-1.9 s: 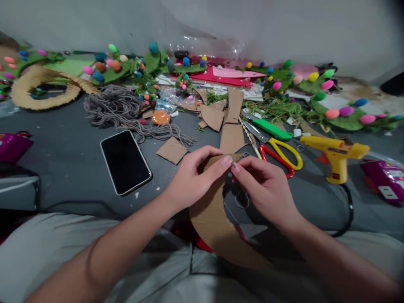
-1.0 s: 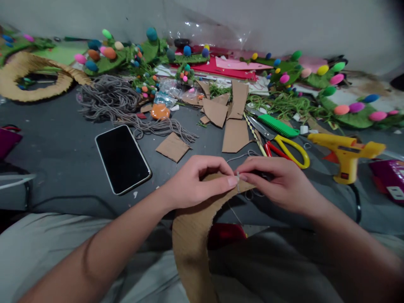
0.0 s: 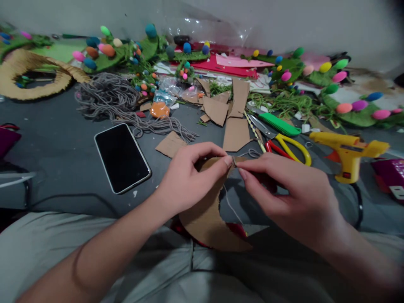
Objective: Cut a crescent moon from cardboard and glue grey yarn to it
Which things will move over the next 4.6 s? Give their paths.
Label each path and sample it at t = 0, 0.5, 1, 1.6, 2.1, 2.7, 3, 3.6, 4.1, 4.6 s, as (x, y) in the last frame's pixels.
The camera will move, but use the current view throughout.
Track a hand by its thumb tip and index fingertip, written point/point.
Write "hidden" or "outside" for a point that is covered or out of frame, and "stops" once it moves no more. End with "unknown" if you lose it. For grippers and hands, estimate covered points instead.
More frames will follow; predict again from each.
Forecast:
cardboard crescent moon: (203, 215) (201, 223) (189, 235) (200, 222) (185, 233) (189, 222) (172, 227) (179, 223) (170, 234) (186, 222)
strand of grey yarn: (235, 167) (235, 169) (233, 181) (235, 170) (231, 183) (229, 167) (226, 166) (222, 144) (230, 175) (227, 151)
left hand: (233, 160)/(230, 164) (238, 165)/(231, 170) (233, 184)/(231, 188) (234, 164)/(228, 171) (229, 182)/(226, 187) (227, 159)/(221, 168) (227, 164)/(223, 173) (221, 138)/(214, 149) (230, 175)/(225, 183) (226, 148)/(221, 157)
right hand: (243, 174)/(234, 173) (239, 177)/(236, 183) (240, 177)/(238, 183) (239, 182)/(233, 190) (239, 181)/(240, 192) (233, 172)/(227, 181) (231, 153)/(227, 161) (228, 167)/(220, 169) (235, 161)/(230, 166) (233, 178)/(224, 182)

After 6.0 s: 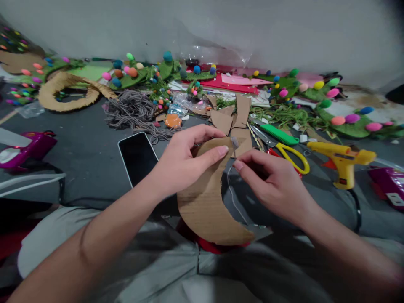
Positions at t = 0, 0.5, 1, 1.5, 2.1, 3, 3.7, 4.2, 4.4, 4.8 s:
cardboard crescent moon: (201, 204) (201, 202) (200, 200) (185, 213) (204, 200) (200, 206) (191, 211) (188, 179) (195, 169) (201, 151)
strand of grey yarn: (235, 146) (245, 156) (237, 145) (241, 178) (246, 143) (242, 157) (243, 154) (237, 143) (236, 131) (231, 110)
left hand: (230, 150)/(226, 140) (237, 158)/(234, 148) (226, 150)/(224, 137) (231, 180)/(233, 169) (234, 150)/(228, 138) (231, 160)/(230, 151) (231, 154)/(229, 146) (226, 144)/(230, 139) (229, 134)/(231, 129) (223, 112)/(221, 106)
right hand: (237, 166)/(236, 173) (231, 160)/(237, 174) (232, 164)/(226, 172) (240, 162)/(241, 168) (239, 162)/(241, 174) (249, 169)/(244, 172) (239, 160)/(238, 171) (235, 135)/(232, 140) (242, 124)/(236, 129) (235, 128)/(232, 131)

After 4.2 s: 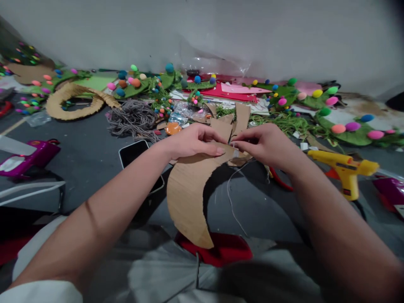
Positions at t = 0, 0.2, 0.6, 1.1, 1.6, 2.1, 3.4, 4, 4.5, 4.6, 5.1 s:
cardboard crescent moon: (187, 189) (194, 178) (200, 161) (197, 162) (198, 178) (202, 162) (205, 167) (194, 173) (195, 178) (198, 169) (203, 159)
strand of grey yarn: (236, 152) (235, 140) (229, 120) (232, 120) (237, 142) (230, 122) (235, 125) (240, 142) (236, 142) (233, 133) (235, 119)
left hand: (225, 154)/(229, 148) (228, 143)/(230, 138) (221, 122)/(220, 116) (220, 118)/(220, 113) (231, 142)/(231, 138) (223, 120)/(221, 115) (228, 125)/(227, 120) (227, 141)/(228, 135) (226, 145)/(229, 140) (225, 137)/(227, 131) (226, 124)/(223, 117)
right hand: (234, 145)/(231, 149) (241, 134)/(236, 138) (234, 139)/(231, 141) (232, 140)/(227, 147) (240, 135)/(235, 138) (233, 137)/(225, 136) (234, 137)/(229, 140) (236, 144)/(229, 150) (241, 138)/(236, 140) (238, 137)/(235, 141) (234, 137)/(227, 139)

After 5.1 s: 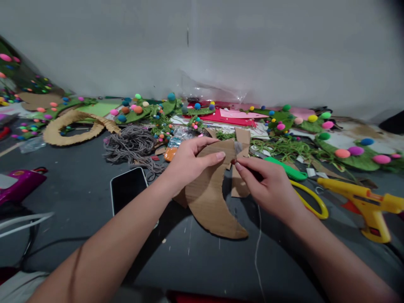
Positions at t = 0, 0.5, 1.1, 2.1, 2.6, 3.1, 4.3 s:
cardboard crescent moon: (205, 193) (191, 221) (200, 200) (188, 222) (200, 194) (200, 194) (188, 211)
strand of grey yarn: (238, 148) (251, 185) (236, 158) (240, 180) (230, 147) (235, 143) (234, 171)
left hand: (229, 155)/(226, 146) (238, 185)/(240, 177) (230, 163)/(230, 156) (229, 180)/(233, 177) (222, 151)/(221, 146) (223, 151)/(222, 141) (225, 171)/(229, 169)
right hand: (238, 167)/(230, 168) (244, 177)/(235, 181) (238, 175)/(235, 180) (243, 170)/(237, 171) (233, 173)/(245, 187) (233, 173)/(241, 189) (238, 166)/(238, 181)

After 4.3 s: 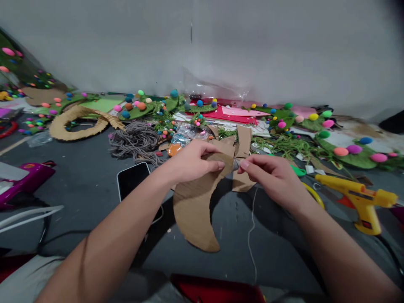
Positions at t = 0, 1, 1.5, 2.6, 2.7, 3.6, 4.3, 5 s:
cardboard crescent moon: (192, 203) (190, 208) (192, 210) (193, 210) (189, 215) (205, 192) (207, 187) (183, 218)
strand of grey yarn: (236, 166) (247, 170) (240, 170) (250, 173) (247, 180) (241, 151) (242, 136) (245, 190)
left hand: (228, 166)/(231, 164) (233, 169)/(235, 161) (232, 172)/(235, 169) (237, 173)/(239, 165) (236, 180)/(239, 172) (233, 156)/(234, 152) (231, 144)/(230, 137) (234, 189)/(238, 184)
right hand: (240, 162)/(239, 176) (243, 161)/(251, 174) (241, 161)/(241, 175) (239, 173)/(241, 177) (241, 170)/(243, 175) (237, 165)/(234, 172) (238, 163)/(234, 174) (237, 171)/(248, 182)

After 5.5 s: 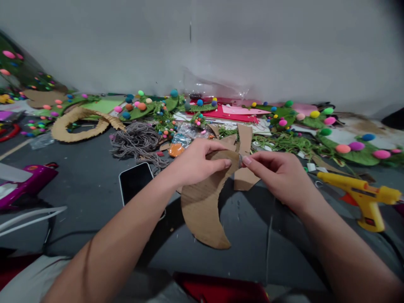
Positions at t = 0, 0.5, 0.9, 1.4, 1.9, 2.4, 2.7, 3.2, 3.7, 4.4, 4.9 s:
cardboard crescent moon: (200, 199) (207, 190) (210, 189) (201, 202) (191, 212) (204, 193) (209, 186) (208, 188) (186, 217) (200, 203) (206, 189)
strand of grey yarn: (242, 160) (242, 150) (243, 145) (252, 155) (242, 176) (241, 152) (241, 139) (242, 137) (247, 189) (239, 165) (241, 146)
left hand: (233, 164)/(240, 160) (235, 155)/(236, 151) (235, 151)/(233, 145) (236, 159)/(236, 149) (231, 178)/(234, 176) (234, 157)/(235, 153) (234, 146)/(231, 139) (232, 145)/(231, 138) (237, 191)/(238, 185) (233, 166)/(235, 167) (233, 151)/(231, 147)
right hand: (241, 159)/(241, 170) (237, 163)/(238, 174) (235, 164)/(235, 176) (240, 164)/(246, 176) (237, 164)/(247, 180) (238, 162)/(240, 175) (237, 160)/(235, 173) (239, 159)/(235, 173) (236, 171)/(251, 182) (238, 164)/(241, 178) (236, 163)/(232, 174)

